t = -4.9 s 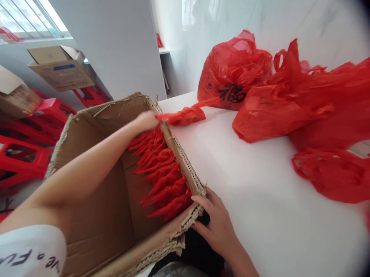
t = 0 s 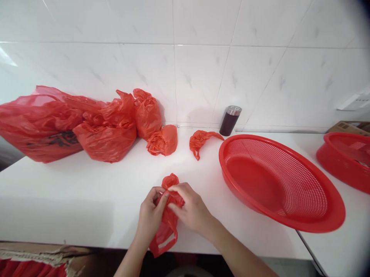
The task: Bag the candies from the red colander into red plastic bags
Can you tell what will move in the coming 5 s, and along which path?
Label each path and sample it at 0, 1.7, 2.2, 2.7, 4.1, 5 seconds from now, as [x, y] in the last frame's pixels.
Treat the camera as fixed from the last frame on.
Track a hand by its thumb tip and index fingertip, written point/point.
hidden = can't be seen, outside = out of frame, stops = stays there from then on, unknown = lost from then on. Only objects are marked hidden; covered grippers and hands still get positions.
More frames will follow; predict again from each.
red plastic bag with handles: [166, 215] [170, 213] [168, 215] [179, 210] [193, 199] [202, 196]
red plastic colander: [277, 182] [277, 182] [277, 182] [264, 170] outside outside
right hand: [173, 206]/[169, 191] [208, 186]/[208, 182] [208, 186]/[208, 183] [223, 193]/[225, 179] [207, 223]/[205, 221] [252, 209]/[240, 197]

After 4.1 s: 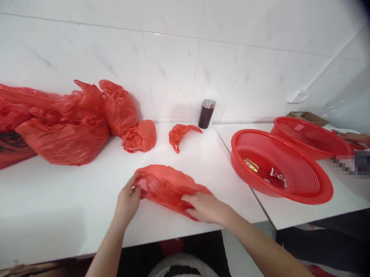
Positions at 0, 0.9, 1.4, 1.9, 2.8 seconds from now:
red plastic bag with handles: [171, 189] [178, 184] [196, 226] [186, 224] [182, 193]
handful of wrapped candies: [266, 172] [266, 172] [266, 172] [226, 153] [185, 168]
left hand: [144, 185]/[143, 174] [144, 187]/[153, 177] [149, 191]/[152, 195] [141, 195]/[150, 191] [156, 179]/[164, 177]
right hand: [185, 209]/[183, 207] [221, 188]/[211, 180] [239, 152]/[235, 146] [221, 161]/[219, 147] [188, 178]/[180, 173]

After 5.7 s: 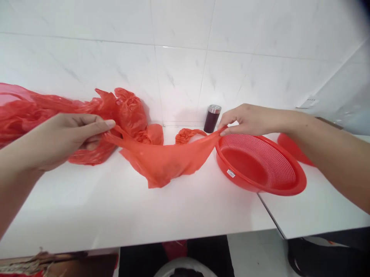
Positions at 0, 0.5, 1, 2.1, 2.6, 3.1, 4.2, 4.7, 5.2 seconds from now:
red plastic bag with handles: [165, 162] [162, 180] [137, 193] [155, 192] [159, 194] [159, 190] [152, 187] [12, 202] outside
left hand: [114, 125]/[95, 137] [146, 122]/[156, 121] [147, 137]/[148, 154] [130, 180]/[130, 192] [154, 170]/[151, 179] [152, 166]/[149, 171] [150, 176]/[146, 177] [14, 185]/outside [106, 171]/[104, 161]
right hand: [224, 134]/[222, 136] [185, 120]/[176, 122] [153, 144]/[148, 138] [177, 166]/[187, 173] [167, 185]/[170, 181] [177, 182]/[176, 177] [181, 176]/[184, 169] [182, 172]/[181, 171] [177, 144]/[175, 140]

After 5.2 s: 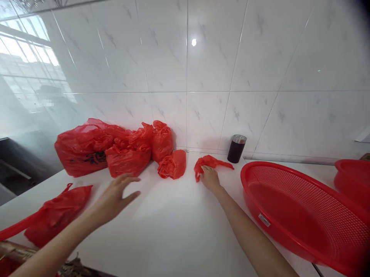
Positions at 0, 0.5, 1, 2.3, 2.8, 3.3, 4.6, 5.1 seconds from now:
red plastic bag with handles: [208, 164] [198, 188] [172, 214] [207, 191] [227, 215] [253, 245] [204, 245] [213, 236]
red plastic colander: [356, 182] [356, 182] [356, 182] [356, 182] [356, 182] outside [335, 211] [335, 223]
handful of wrapped candies: outside outside outside outside outside outside [338, 223] [348, 253]
left hand: [139, 190]/[138, 180] [183, 176]/[186, 166] [174, 182]/[168, 184] [159, 178]/[170, 178] unknown
right hand: [200, 172]/[198, 167] [212, 173]/[214, 172] [190, 196]/[189, 192] [252, 208]/[265, 214] unknown

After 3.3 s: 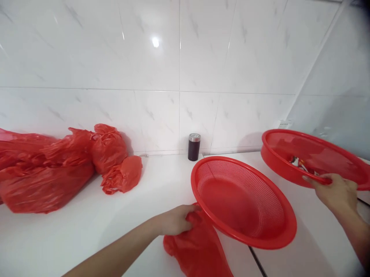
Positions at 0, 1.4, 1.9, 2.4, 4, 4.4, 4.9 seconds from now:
red plastic bag with handles: [198, 248] outside [142, 263] [147, 253] [150, 246] [147, 246] [141, 240]
red plastic colander: [312, 160] [251, 196] [254, 206] stops
handful of wrapped candies: [299, 164] [257, 204] [267, 225] [241, 203] [137, 225] stops
small red and white candy packets: hidden [273, 214] [273, 214] [273, 214] hidden [236, 195] [133, 247]
left hand: [188, 229]/[205, 211] [105, 264]/[122, 237] [119, 253]/[129, 222] [135, 266]/[134, 217] [137, 261]/[134, 222] [133, 264]/[128, 225] [135, 251]/[124, 213]
right hand: [310, 172]/[314, 174] [241, 216]/[236, 208] [243, 204]/[251, 197] [242, 208]/[241, 198] unknown

